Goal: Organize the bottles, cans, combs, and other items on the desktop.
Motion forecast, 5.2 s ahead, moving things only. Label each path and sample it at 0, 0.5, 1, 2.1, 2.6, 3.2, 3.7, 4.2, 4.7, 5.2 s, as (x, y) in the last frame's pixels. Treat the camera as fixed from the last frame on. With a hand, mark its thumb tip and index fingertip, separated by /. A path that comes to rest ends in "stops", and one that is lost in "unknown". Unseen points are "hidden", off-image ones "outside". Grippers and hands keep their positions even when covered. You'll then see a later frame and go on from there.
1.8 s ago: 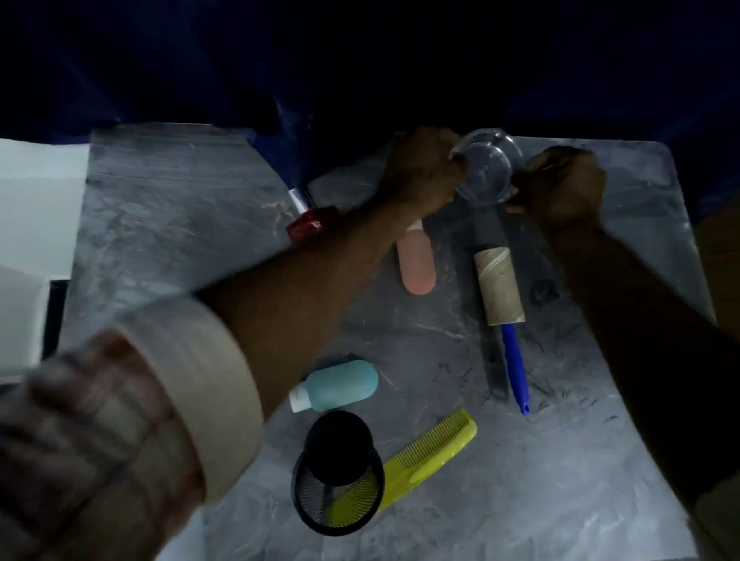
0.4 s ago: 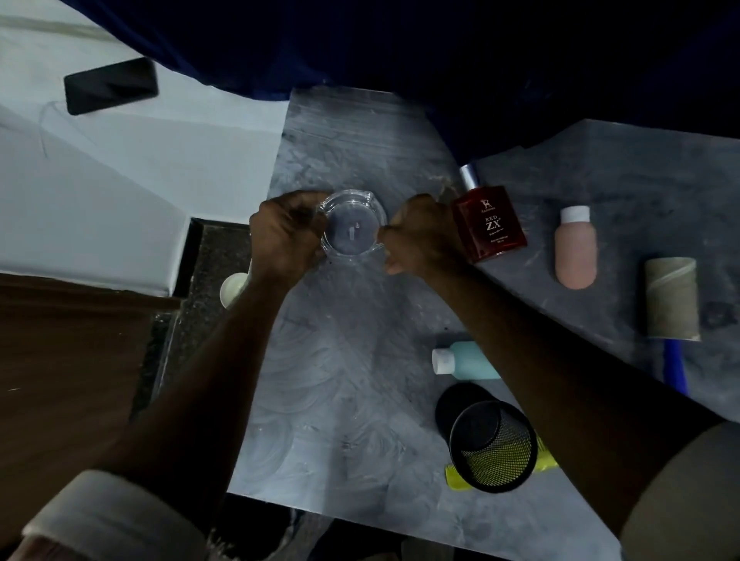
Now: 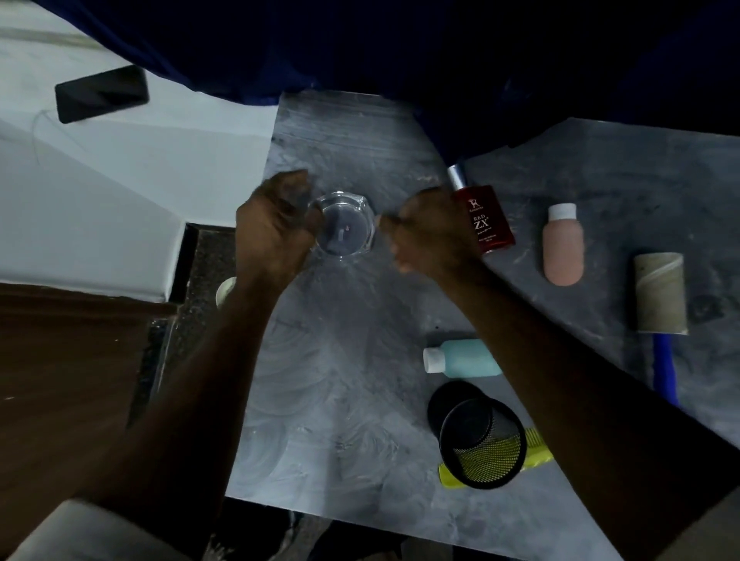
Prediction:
red perfume bottle: (481, 216) (478, 217) (449, 231) (444, 220) stops
black mesh pen holder: (476, 435) (476, 435) (476, 435) (476, 435) (476, 435) (476, 435) (472, 442) (342, 325) (321, 291) (319, 295)
left hand: (321, 208)/(312, 179) (475, 228)/(467, 221) (411, 279)/(409, 225) (408, 254)/(400, 210) (414, 258)/(403, 209) (409, 409)/(411, 343) (445, 475)/(439, 396) (338, 367)/(309, 315) (321, 329)/(289, 283) (319, 335)/(287, 287)
right hand: (383, 217)/(401, 233) (478, 213)/(498, 215) (452, 249)/(468, 223) (450, 238)/(462, 213) (447, 238)/(462, 215) (556, 408)/(549, 371) (492, 490)/(505, 427) (367, 364)/(385, 305) (338, 324)/(359, 268) (337, 328)/(355, 272)

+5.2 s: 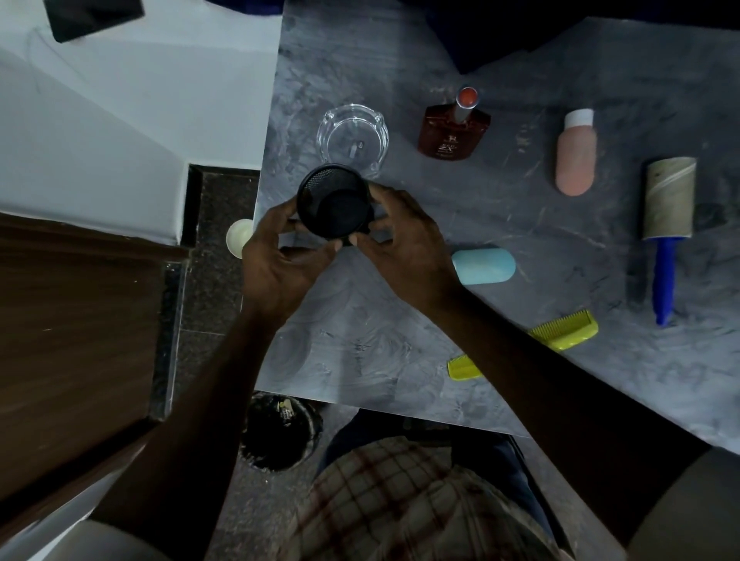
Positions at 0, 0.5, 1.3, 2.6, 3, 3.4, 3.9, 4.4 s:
pink squeeze bottle: (576, 154) (576, 154) (576, 154) (479, 201) (441, 169) (440, 174) stops
left hand: (337, 244)/(304, 200) (336, 244)/(303, 203) (448, 293)/(457, 258) (449, 219)/(439, 180) (430, 188)/(412, 162) (427, 202)/(412, 167) (442, 206)/(416, 172) (442, 211)/(408, 176)
right hand: (354, 234)/(370, 181) (356, 238)/(370, 184) (598, 174)/(610, 152) (496, 220)/(509, 166) (458, 173)/(456, 147) (454, 178)/(455, 157) (461, 182)/(461, 161) (486, 182)/(488, 152)

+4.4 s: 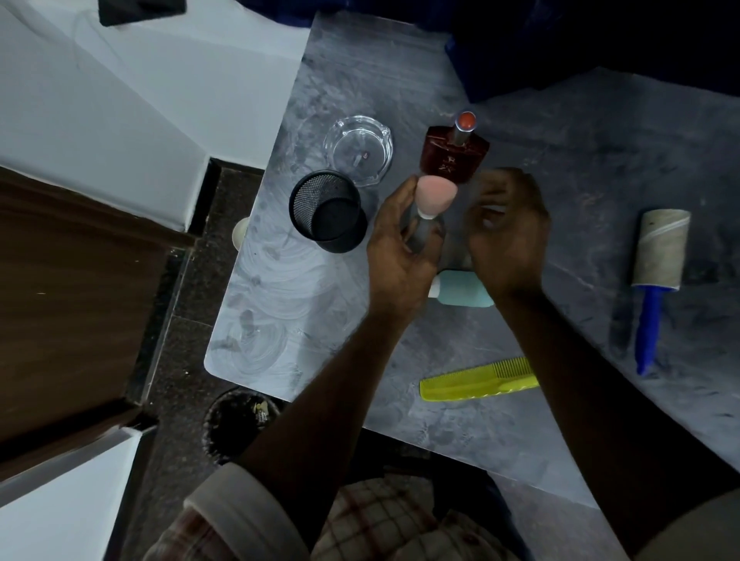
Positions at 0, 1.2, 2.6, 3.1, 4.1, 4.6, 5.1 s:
teal squeeze bottle: (461, 288) (461, 288) (416, 235) (418, 242) stops
yellow comb: (486, 378) (486, 378) (486, 378) (486, 378) (486, 378) (506, 379) (506, 386)
left hand: (432, 227)/(404, 189) (439, 235)/(402, 200) (435, 257)/(395, 225) (438, 284)/(399, 232) (431, 288)/(392, 234) (448, 411)/(445, 366) (449, 407)/(441, 380)
right hand: (478, 205)/(483, 176) (480, 179)/(491, 149) (427, 242)/(430, 217) (432, 251)/(432, 225) (445, 258)/(454, 227) (580, 364)/(574, 342) (570, 382)/(578, 366)

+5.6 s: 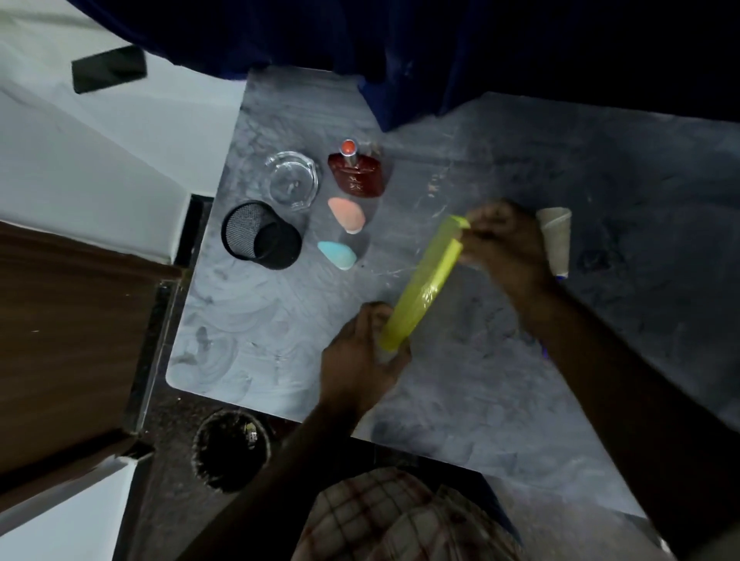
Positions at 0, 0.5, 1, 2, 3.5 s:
yellow comb: (424, 283) (400, 238) (396, 239) (398, 232) (398, 232)
lint roller with blue handle: (556, 266) (556, 266) (556, 266) (549, 273) (434, 248)
left hand: (408, 343)/(388, 316) (400, 298)/(379, 268) (389, 305)/(373, 271) (536, 327)/(528, 301) (429, 305)/(422, 262)
right hand: (454, 241)/(471, 227) (412, 186)/(412, 178) (416, 186)/(415, 174) (546, 307)/(559, 313) (426, 277)/(431, 284)

